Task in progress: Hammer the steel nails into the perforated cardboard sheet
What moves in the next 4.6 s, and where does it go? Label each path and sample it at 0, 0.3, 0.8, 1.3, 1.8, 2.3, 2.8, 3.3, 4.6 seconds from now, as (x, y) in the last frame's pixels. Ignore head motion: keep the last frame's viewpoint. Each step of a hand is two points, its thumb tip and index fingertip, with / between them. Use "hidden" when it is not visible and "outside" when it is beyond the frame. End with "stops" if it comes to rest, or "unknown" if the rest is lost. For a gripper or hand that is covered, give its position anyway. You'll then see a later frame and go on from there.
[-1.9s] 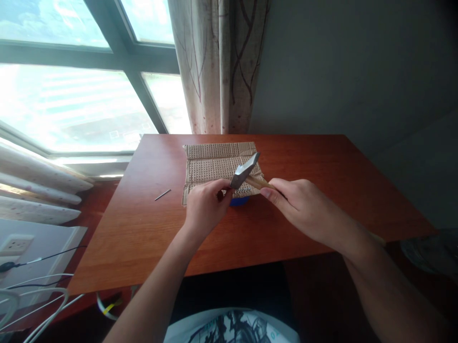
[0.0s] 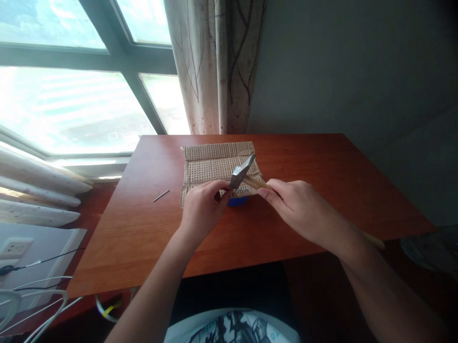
hammer with wooden handle: (258, 185) (261, 180) (254, 186) (254, 188) (257, 185) (267, 183) (265, 188) (259, 190) (271, 180)
steel nail: (161, 196) (161, 196) (161, 196) (161, 196) (161, 196) (161, 196) (161, 196) (161, 196) (158, 183)
left hand: (228, 193)/(231, 192) (227, 196)/(229, 193) (227, 195)/(229, 194) (227, 195)/(229, 195) (227, 196)/(229, 195) (213, 190)/(216, 187) (172, 190)/(173, 187) (173, 193)/(173, 190) (164, 187)/(159, 184)
right hand: (260, 190)/(274, 206) (261, 187)/(273, 202) (256, 191)/(267, 205) (255, 192)/(267, 206) (259, 191)/(269, 205) (268, 188)/(282, 204) (267, 193)/(282, 209) (260, 195)/(273, 210) (271, 187)/(283, 202)

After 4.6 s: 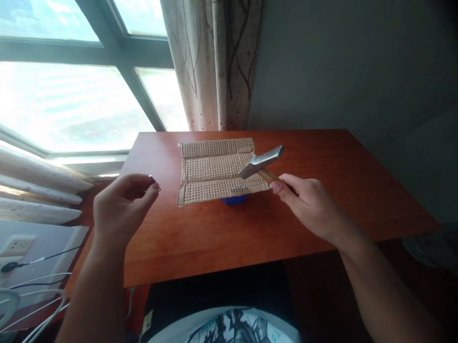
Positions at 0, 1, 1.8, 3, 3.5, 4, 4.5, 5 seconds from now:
hammer with wooden handle: (272, 178) (270, 182) (266, 183) (260, 181) (256, 184) (260, 180) (254, 183) (251, 189)
steel nail: (155, 182) (227, 187) (230, 186) (229, 188) stops
left hand: (161, 186)/(156, 182) (224, 190)/(225, 190) (227, 190)/(229, 191) (227, 191)/(228, 191) (227, 191)/(228, 191) (225, 194)/(226, 192) stops
right hand: (272, 185)/(284, 202) (271, 190)/(283, 206) (266, 189)/(281, 204) (259, 188)/(272, 204) (257, 190)/(271, 205) (260, 185)/(272, 201) (254, 190)/(266, 205) (253, 194)/(265, 206)

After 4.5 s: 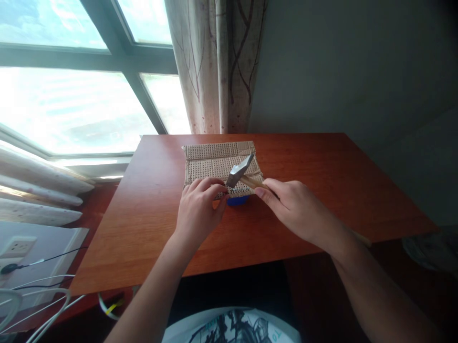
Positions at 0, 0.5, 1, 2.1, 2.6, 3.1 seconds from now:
hammer with wooden handle: (255, 184) (252, 189) (259, 186) (279, 182) (275, 182) (274, 181)
left hand: (226, 194)/(228, 194) (225, 195)/(227, 194) (228, 191)/(227, 193) (196, 190)/(195, 183) (194, 194)/(198, 190) (209, 200)/(208, 191)
right hand: (255, 190)/(267, 204) (254, 194)/(265, 206) (259, 190)/(270, 204) (269, 169)/(273, 165) (265, 168)/(267, 166) (270, 161)/(267, 162)

